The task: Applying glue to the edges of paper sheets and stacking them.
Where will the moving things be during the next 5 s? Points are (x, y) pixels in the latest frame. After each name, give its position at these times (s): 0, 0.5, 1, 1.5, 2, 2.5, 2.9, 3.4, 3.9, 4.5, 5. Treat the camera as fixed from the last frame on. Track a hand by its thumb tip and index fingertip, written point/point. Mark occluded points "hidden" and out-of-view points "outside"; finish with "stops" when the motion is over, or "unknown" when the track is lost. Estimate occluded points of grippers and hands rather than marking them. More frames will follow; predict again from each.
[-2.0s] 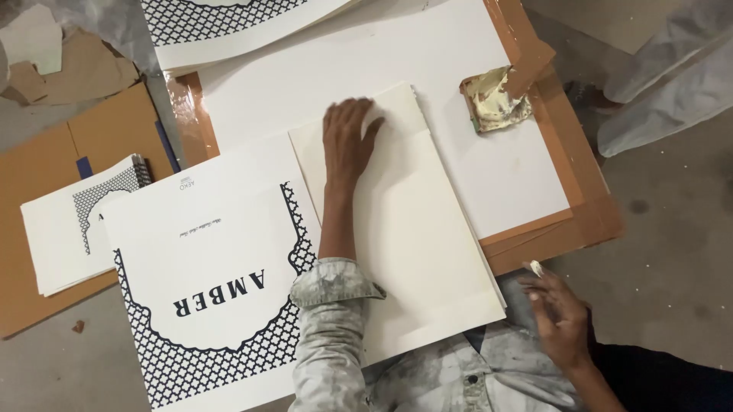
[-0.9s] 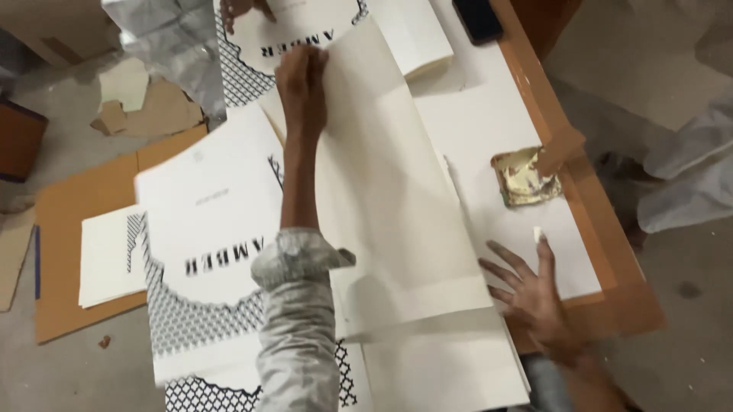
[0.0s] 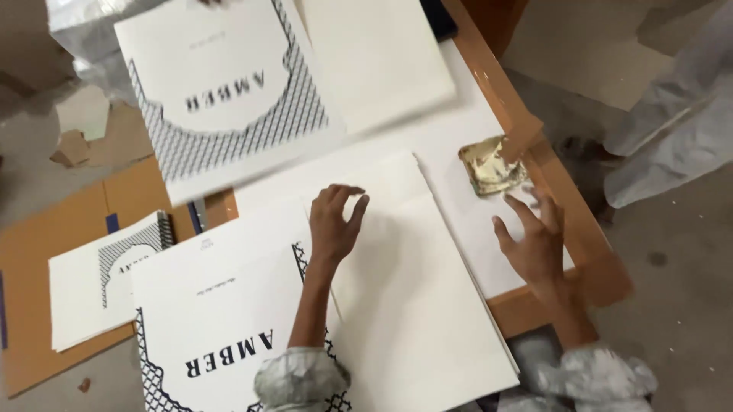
left hand: (366, 200)/(361, 194) (368, 196)/(343, 174) (364, 189)/(344, 176) (363, 189)/(344, 175) (361, 186)/(341, 169) (358, 186)/(337, 170) (359, 187)/(343, 169) stops
right hand: (494, 222)/(506, 198) (496, 199)/(499, 177) (496, 203)/(499, 184) (510, 193)/(504, 172) (538, 182)/(525, 169) (524, 170)/(511, 157) (467, 193)/(457, 173) (516, 169)/(501, 147) (510, 178)/(502, 159) (423, 160)/(404, 147) (438, 186)/(416, 171)

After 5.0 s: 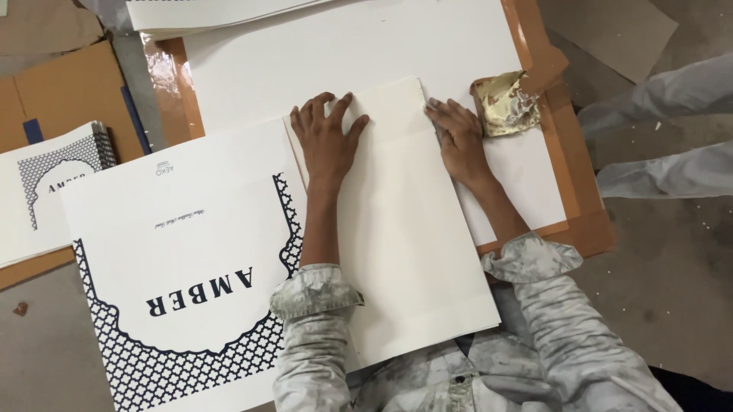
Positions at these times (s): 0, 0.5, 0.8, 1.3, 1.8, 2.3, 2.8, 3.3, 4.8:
right hand: (447, 130)/(426, 110) (470, 193)/(443, 168) (488, 247)/(460, 222) (522, 330)/(494, 301) (544, 329)/(517, 310) (414, 112)/(418, 79) (461, 225)/(451, 198) (505, 350)/(497, 323) (492, 337)/(493, 303)

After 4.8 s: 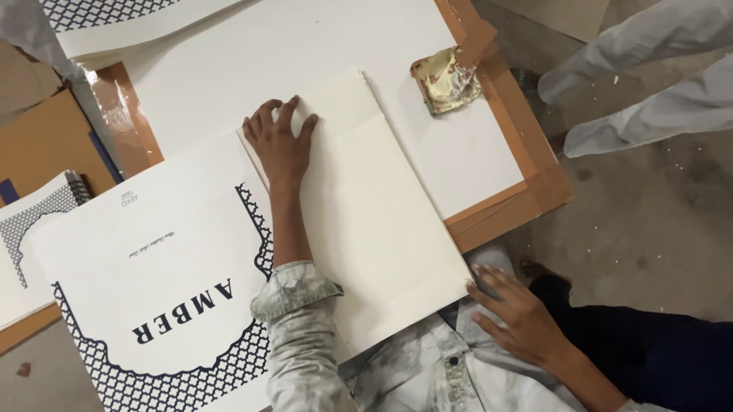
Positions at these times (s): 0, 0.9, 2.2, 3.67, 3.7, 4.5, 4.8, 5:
white AMBER printed paper sheet: (257, 259) (257, 259) (256, 253) (224, 59) (223, 61) outside stops
small square glue tray: (446, 81) (446, 81) (446, 81) (446, 81) (446, 81) (462, 63) stops
left hand: (314, 119)/(296, 101) (315, 119)/(295, 102) (280, 91)/(279, 91) (381, 111)/(372, 88) (376, 111)/(369, 94) (357, 109)/(355, 108) stops
right hand: (473, 315)/(469, 281) (396, 162)/(391, 139) (323, 102)/(345, 19) (468, 169)/(474, 138) (466, 157)/(469, 128) (460, 98)/(459, 77) (463, 106)/(456, 82) (463, 107)/(458, 87)

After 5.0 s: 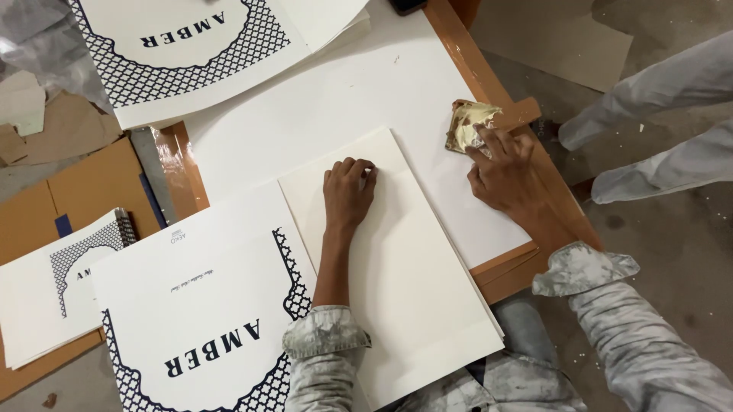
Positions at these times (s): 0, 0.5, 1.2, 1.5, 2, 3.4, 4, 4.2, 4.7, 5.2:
left hand: (374, 171)/(371, 169) (374, 170)/(371, 169) (370, 165)/(340, 146) stops
right hand: (476, 169)/(471, 152) (507, 141)/(500, 129) (458, 174)/(452, 151) (405, 141)/(391, 127) (413, 156)/(394, 140) (480, 292)/(458, 273) (526, 355)/(493, 332) (533, 365)/(499, 343) (486, 270)/(467, 245) (396, 168)/(392, 146)

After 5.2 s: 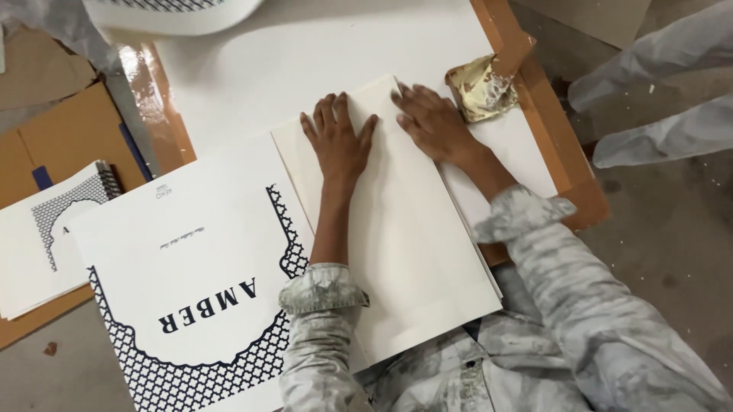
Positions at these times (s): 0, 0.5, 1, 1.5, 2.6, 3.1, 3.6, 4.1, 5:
right hand: (400, 118)/(396, 93) (497, 298)/(485, 272) (463, 233)/(462, 199) (415, 156)/(412, 127) (469, 247)/(462, 224) (491, 283)/(479, 253) (513, 327)/(501, 296) (493, 321)/(492, 279) (603, 302)/(558, 277)

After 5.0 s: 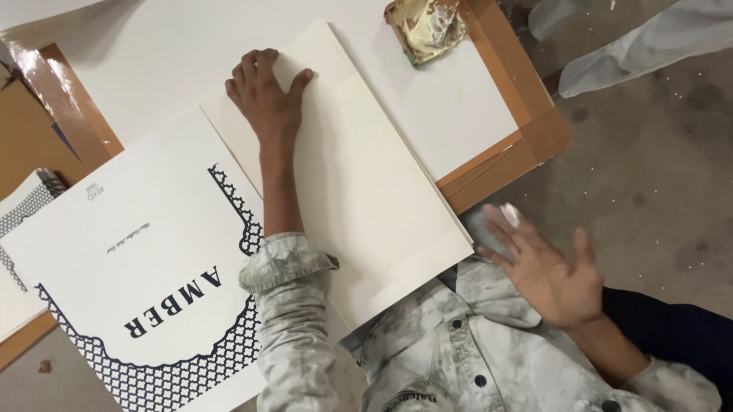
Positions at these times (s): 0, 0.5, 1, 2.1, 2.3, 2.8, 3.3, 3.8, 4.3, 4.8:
white AMBER printed paper sheet: (237, 240) (244, 224) hidden outside stops
left hand: (309, 72)/(274, 52) (269, 42)/(262, 39) unknown
right hand: (563, 247)/(516, 228) (515, 127)/(483, 100) (492, 117)/(493, 79) (450, 73)/(445, 52) (451, 75)/(448, 53) (463, 73)/(452, 44) (470, 57)/(461, 37) (471, 23)/(455, 2) (502, 28)/(489, 8) (460, 12)/outside

